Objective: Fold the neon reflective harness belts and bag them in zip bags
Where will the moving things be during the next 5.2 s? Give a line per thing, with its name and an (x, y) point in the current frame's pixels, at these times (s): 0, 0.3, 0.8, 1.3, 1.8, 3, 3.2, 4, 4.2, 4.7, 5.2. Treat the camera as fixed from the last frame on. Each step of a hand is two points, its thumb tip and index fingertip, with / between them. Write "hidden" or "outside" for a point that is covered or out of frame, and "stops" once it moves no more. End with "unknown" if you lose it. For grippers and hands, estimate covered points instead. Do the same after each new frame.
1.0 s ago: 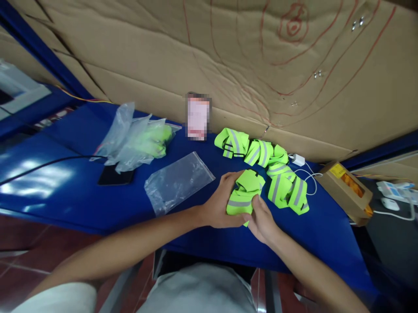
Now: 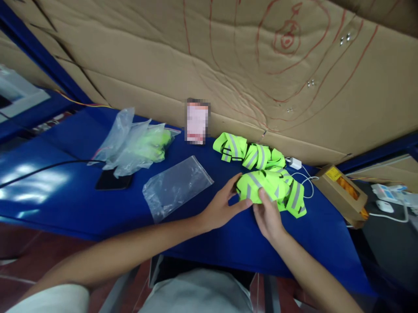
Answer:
neon reflective harness belt: (260, 188) (252, 192) (249, 183) (244, 194) (246, 194) (254, 190) (253, 190) (251, 200) (250, 201) (246, 194) (237, 194)
clear zip bag: (177, 187) (177, 187) (177, 187) (177, 187) (177, 187) (181, 182) (205, 182) (218, 188) (218, 188) (216, 182) (213, 184)
left hand: (250, 199)/(244, 174) (252, 205)/(246, 177) (245, 190)/(240, 176) (244, 200)/(247, 182) (247, 197)/(245, 187) (207, 187)/(197, 156) (223, 195)/(223, 163) (245, 216)/(255, 180) (242, 215)/(252, 180) (243, 211)/(249, 180) (244, 216)/(246, 176)
right hand: (259, 189)/(258, 179) (248, 200)/(246, 186) (254, 192)/(260, 177) (244, 200)/(246, 183) (249, 199)/(255, 183) (255, 187)/(256, 179) (257, 186)/(256, 177) (252, 192)/(254, 184) (252, 195)/(254, 184) (248, 192)/(252, 183) (245, 199)/(243, 185)

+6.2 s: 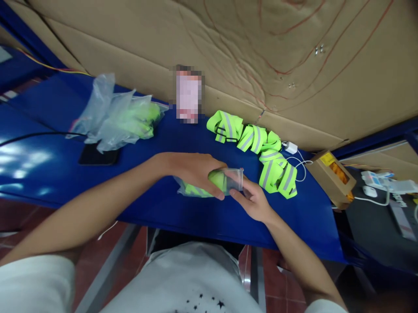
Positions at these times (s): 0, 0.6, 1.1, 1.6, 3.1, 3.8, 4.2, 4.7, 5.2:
neon reflective harness belt: (205, 183) (203, 191) (202, 188) (204, 187) (208, 187) (209, 189) (209, 193) (210, 200) (210, 200)
clear zip bag: (210, 183) (206, 186) (205, 183) (207, 181) (210, 182) (210, 184) (210, 188) (211, 195) (212, 195)
left hand: (224, 194)/(231, 175) (220, 181)/(231, 173) (222, 162)/(226, 166) (220, 147)/(227, 165) (216, 149)/(223, 154) (217, 150)/(223, 157) (220, 155)/(224, 164) (223, 161)/(228, 167) (223, 162)/(222, 167)
right hand: (231, 191)/(226, 173) (237, 182)/(235, 180) (240, 171)/(241, 178) (240, 172)/(249, 173) (238, 174)/(239, 177) (239, 174)/(241, 178) (236, 174)/(239, 180) (234, 177)/(236, 181) (233, 177)/(234, 181)

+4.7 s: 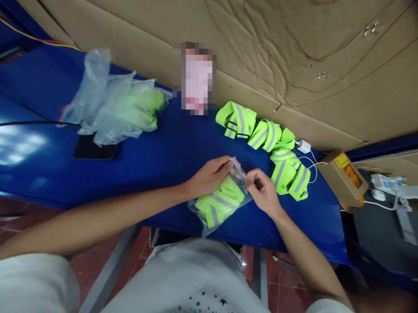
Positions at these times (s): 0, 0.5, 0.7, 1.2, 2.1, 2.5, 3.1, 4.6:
neon reflective harness belt: (219, 202) (219, 202) (220, 203) (220, 203) (220, 208) (222, 206) (226, 153) (221, 163)
clear zip bag: (221, 197) (221, 197) (222, 197) (222, 198) (221, 204) (224, 203) (231, 147) (225, 160)
left hand: (235, 161)/(239, 167) (236, 163)/(233, 167) (236, 163)/(233, 169) (239, 168)/(236, 170) (239, 170)/(237, 178) (242, 173)/(241, 169) (228, 153)/(224, 134) (227, 160)/(229, 147)
right hand: (245, 178)/(247, 182) (245, 178)/(245, 182) (245, 179)/(245, 183) (245, 179)/(244, 182) (244, 181)/(242, 181) (247, 179)/(245, 181) (262, 167)/(258, 165) (248, 175)/(247, 165)

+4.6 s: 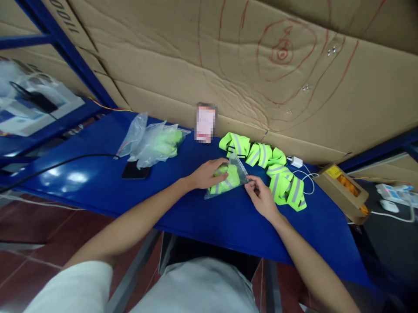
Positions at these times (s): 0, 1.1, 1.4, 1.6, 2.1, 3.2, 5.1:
neon reflective harness belt: (225, 178) (219, 173) (181, 176) (175, 178) (171, 165) stops
clear zip bag: (227, 176) (223, 171) (183, 174) (178, 177) (174, 165) (171, 167) (171, 167)
clear zip bag: (155, 147) (155, 147) (155, 147) (155, 147) (152, 143) (205, 182) (210, 183)
left hand: (228, 175)/(230, 165) (218, 185)/(222, 165) (183, 189)/(181, 171) (176, 187)/(172, 171) (170, 164)/(160, 149) (198, 200)/(202, 197) (213, 195)/(212, 189)
right hand: (246, 186)/(246, 179) (242, 194)/(238, 191) (240, 197)/(236, 194) (240, 196)/(236, 194) (241, 197)/(236, 196) (244, 190)/(239, 186) unknown

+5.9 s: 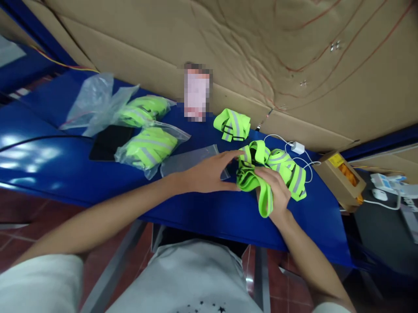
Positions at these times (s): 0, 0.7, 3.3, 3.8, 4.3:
neon reflective harness belt: (256, 174) (265, 165) hidden (235, 222) (243, 245)
left hand: (240, 189)/(245, 155) (231, 178)/(239, 159) unknown
right hand: (256, 183)/(257, 171) (275, 161)/(295, 145) unknown

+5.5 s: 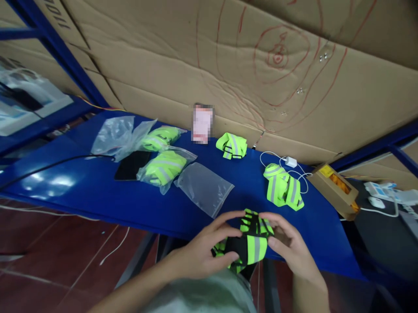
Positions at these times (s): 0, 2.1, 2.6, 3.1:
neon reflective harness belt: (247, 243) (205, 186) (210, 183) (222, 208)
right hand: (267, 237)/(260, 217) (334, 216)/(360, 221) (409, 227)/(395, 208) (379, 221)/(359, 214)

